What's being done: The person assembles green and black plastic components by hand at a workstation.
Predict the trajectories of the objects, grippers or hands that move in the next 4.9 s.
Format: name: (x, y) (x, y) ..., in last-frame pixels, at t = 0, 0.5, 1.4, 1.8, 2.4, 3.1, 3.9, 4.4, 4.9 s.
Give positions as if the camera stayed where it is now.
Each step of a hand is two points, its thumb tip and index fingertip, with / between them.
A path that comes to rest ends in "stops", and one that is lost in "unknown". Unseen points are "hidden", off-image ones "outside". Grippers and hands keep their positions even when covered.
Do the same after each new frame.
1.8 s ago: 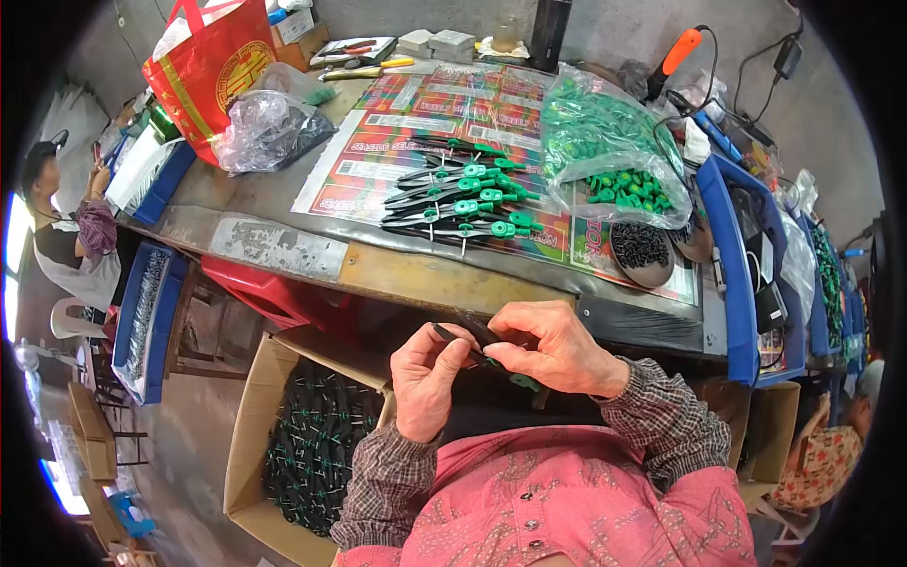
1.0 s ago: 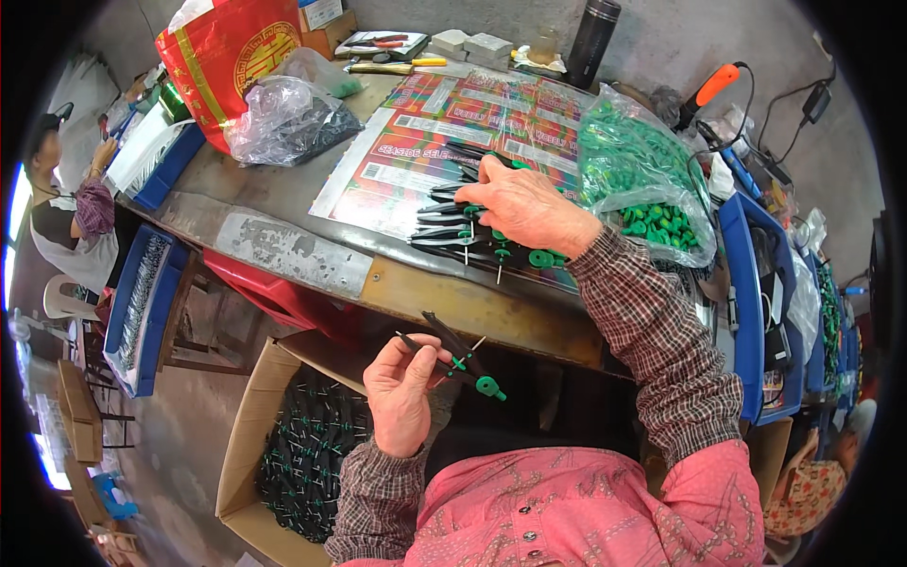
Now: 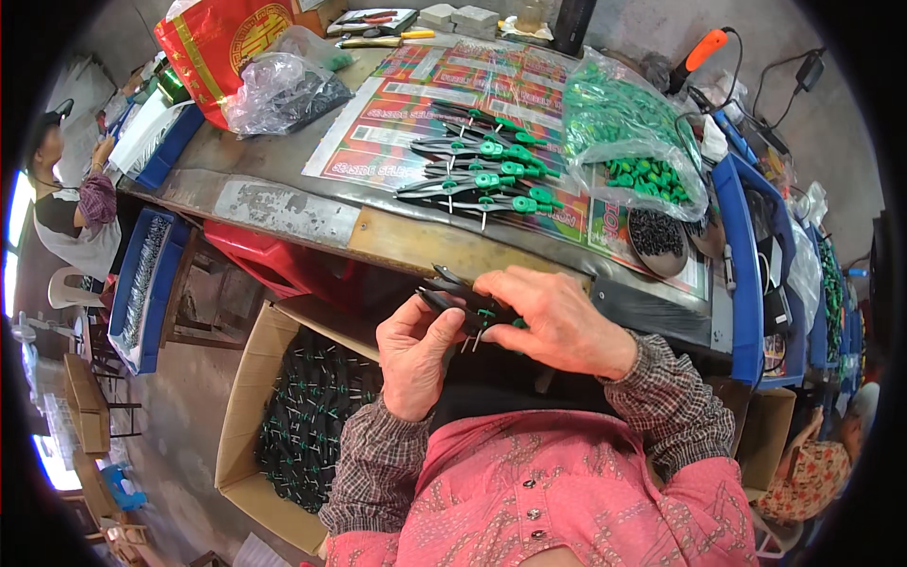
bunch of green and black plastic clips: (468, 308) (492, 338) (462, 323) (454, 325) (437, 326) (429, 320) (460, 347) (465, 348) (455, 342)
left hand: (453, 311)/(457, 297) (474, 335)/(479, 323) (445, 333)/(447, 315) (436, 336)/(437, 318) (411, 330)/(413, 313) (404, 317)/(407, 303) (452, 357)/(455, 342) (452, 362)/(454, 346) (430, 346)/(429, 332)
right hand: (491, 335)/(487, 295) (496, 337)/(502, 327) (468, 314)/(473, 303) (458, 317)/(465, 308) (466, 236)/(466, 211) (453, 192)/(451, 171) (474, 351)/(484, 340) (479, 344)/(487, 336) (492, 240)/(498, 222)

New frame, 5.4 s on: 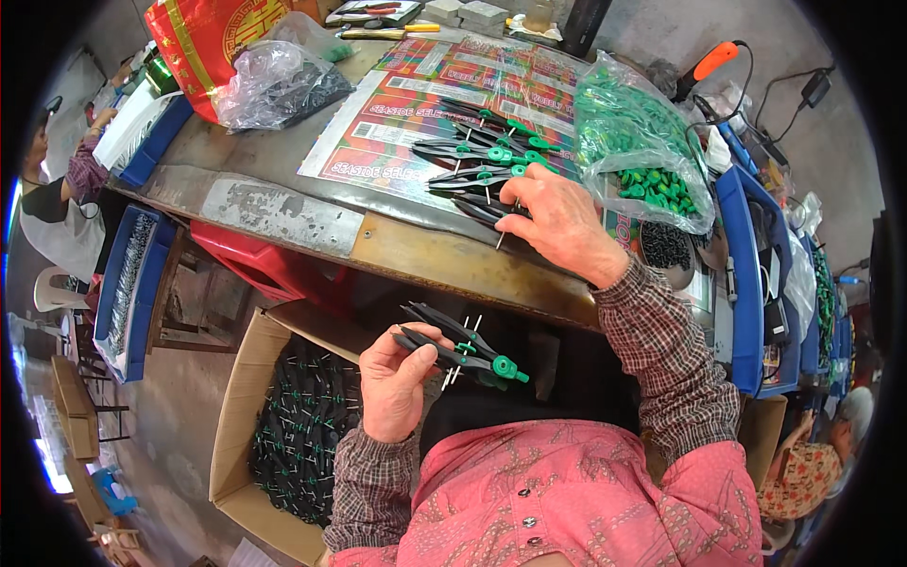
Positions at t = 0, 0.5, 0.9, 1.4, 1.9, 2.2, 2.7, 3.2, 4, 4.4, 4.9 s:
bunch of green and black plastic clips: (462, 352) (470, 346) (484, 352) (488, 377) (501, 381) (500, 381) (504, 385) (518, 382) (670, 393) (723, 425) (765, 469)
left hand: (433, 351)/(432, 331) (445, 344)/(446, 330) (466, 355)/(467, 338) (483, 387)/(481, 372) (487, 388)/(485, 377) (487, 390)/(484, 378) (481, 393)/(476, 377) (498, 408)/(499, 393) (618, 460)/(639, 451) (650, 479)/(680, 470) (725, 493)/(733, 492)
right hand: (503, 223)/(516, 207) (526, 246)/(537, 221) (504, 367)/(508, 340) (502, 383)/(508, 369) (511, 374)/(514, 371) (513, 372)/(517, 370) (526, 398)/(525, 342) (566, 394)/(580, 327) (691, 404)/(666, 352) (733, 433)/(724, 390) (775, 466)/(780, 438)

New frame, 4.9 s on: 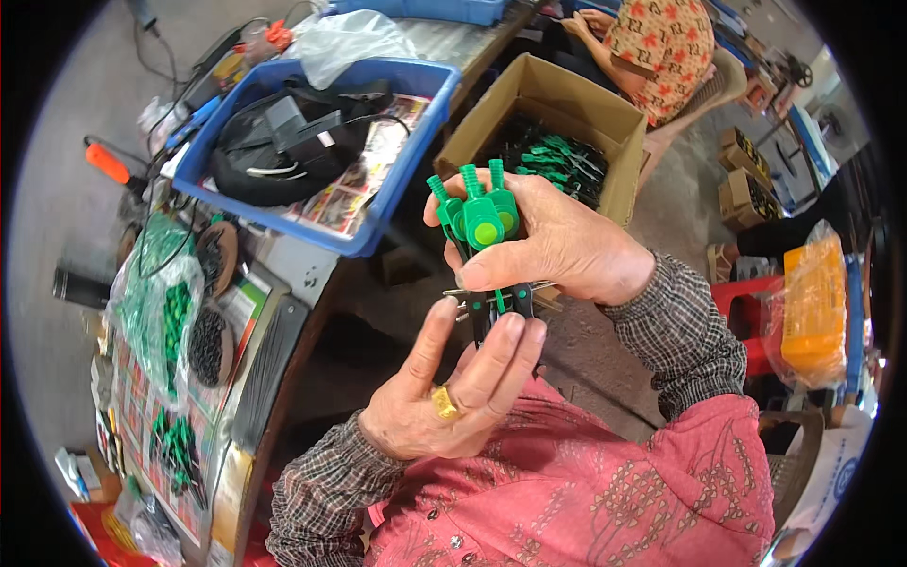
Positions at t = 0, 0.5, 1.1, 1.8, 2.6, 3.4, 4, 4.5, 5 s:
bunch of green and black plastic clips: (489, 262) (564, 132) (545, 232) (542, 229) (545, 232) hidden hidden hidden hidden
left hand: (487, 366)/(499, 345) (455, 274)/(488, 251) (357, 302)/(360, 278) (359, 335)/(369, 312) (354, 346)/(367, 321) (339, 431)/(326, 409) (324, 459)/(304, 443) (251, 500)/(236, 491) (253, 528)/(238, 522)
right hand: (460, 276)/(434, 217) (546, 111)/(545, 98) (539, 247)/(534, 223) (539, 247)/(544, 224) (551, 240)/(561, 221) (529, 214)/(531, 224) (591, 185)/(595, 178) (270, 124)/(273, 114) (176, 472)/(169, 464)

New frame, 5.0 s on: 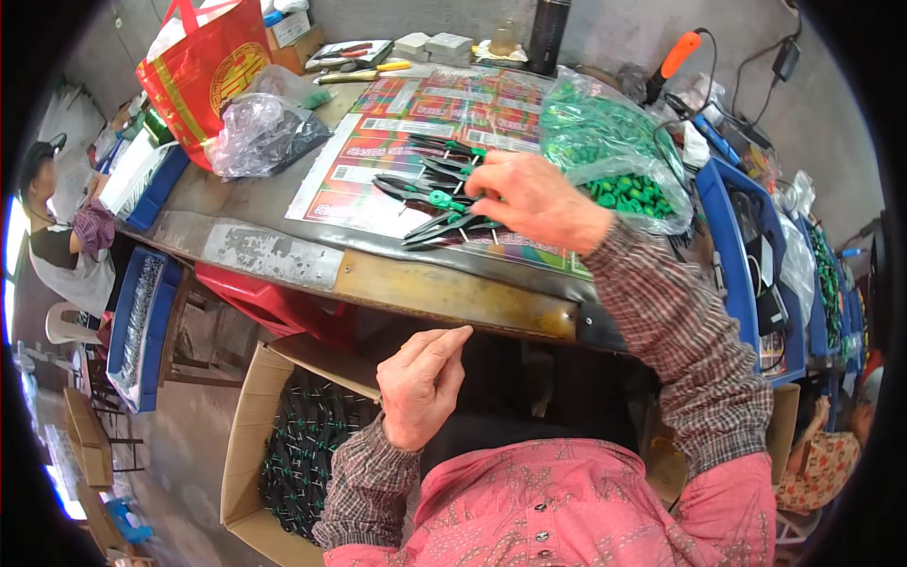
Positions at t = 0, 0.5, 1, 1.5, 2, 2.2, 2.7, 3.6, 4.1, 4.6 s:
bunch of green and black plastic clips: (419, 194) (414, 190) (413, 286) (492, 375) (491, 380) (475, 378) (460, 362) (451, 359) (445, 347) (484, 390)
left hand: (453, 347)/(467, 329) (400, 317)/(408, 299) (383, 276)/(388, 269) (463, 358)/(469, 356) (460, 369)/(463, 364) (447, 364)/(451, 355) (430, 345)/(436, 340) (423, 342)/(428, 336) (436, 353)/(442, 337) (467, 386)/(474, 375)
right hand: (482, 206)/(485, 192) (422, 199)/(431, 187) (433, 306)/(431, 266) (487, 371)/(495, 361) (488, 367)/(489, 359) (481, 348)/(484, 340) (468, 222)/(456, 198) (459, 236)/(455, 211) (454, 369)/(464, 340) (488, 391)/(490, 377)

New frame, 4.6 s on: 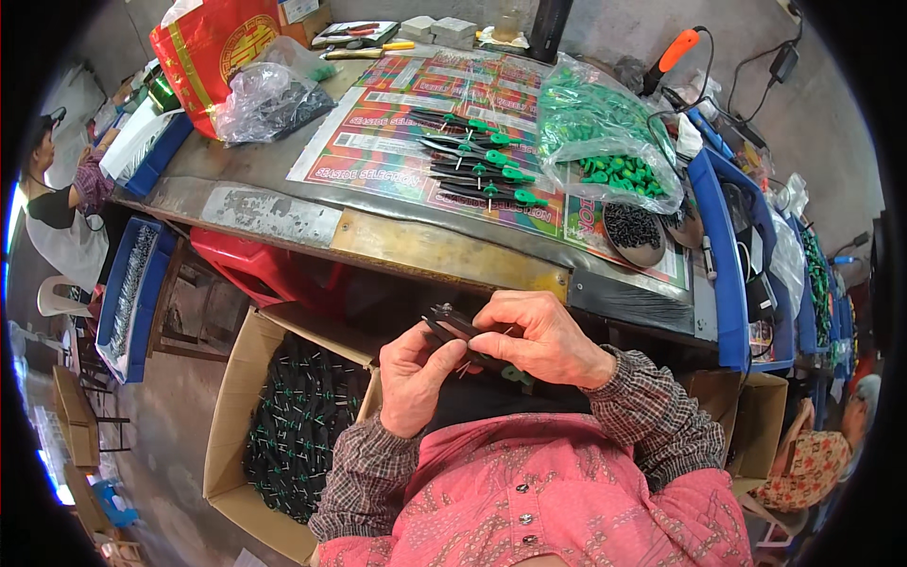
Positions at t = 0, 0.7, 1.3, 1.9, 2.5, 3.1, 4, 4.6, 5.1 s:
bunch of green and black plastic clips: (475, 347) (458, 344) (447, 323) (467, 330) (478, 345) (472, 326) (756, 410) (769, 445) (716, 452)
left hand: (458, 343)/(465, 333) (436, 340)/(443, 332) (428, 325)/(432, 317) (465, 344)/(465, 331) (469, 358)/(471, 352) (442, 333)/(444, 324) (705, 446)/(719, 432) (723, 420)/(735, 426) (717, 400)/(727, 401)
right hand: (479, 347)/(481, 335) (496, 204)/(501, 196) (501, 231)/(505, 205) (482, 342)/(483, 323) (491, 348)/(496, 336) (501, 325)/(508, 274) (775, 411)/(753, 384) (748, 439)/(750, 436) (690, 466)/(700, 447)

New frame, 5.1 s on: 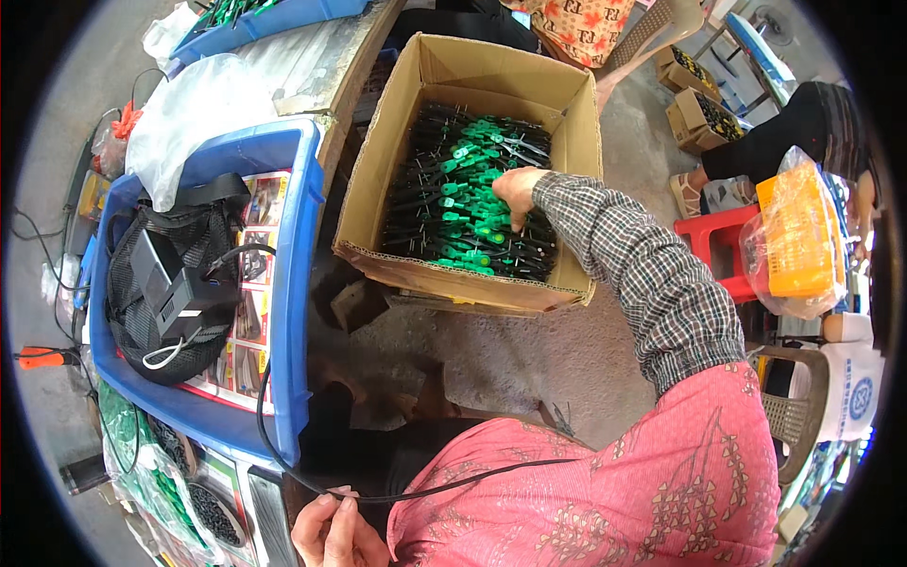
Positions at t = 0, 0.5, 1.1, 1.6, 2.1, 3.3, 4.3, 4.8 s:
bunch of green and black plastic clips: (507, 215) (504, 223) (489, 220) (489, 220) (489, 220) hidden hidden hidden
left hand: (351, 508)/(350, 500) (347, 516)/(346, 507) (344, 508)/(348, 498) (340, 514)/(341, 502) (340, 554)/(334, 547) outside outside outside
right hand: (524, 234)/(501, 199) (528, 236)/(516, 208) (510, 188)/(508, 183) (526, 217)/(516, 196) (470, 145)/(482, 129) outside/(221, 560) outside/(227, 565) outside

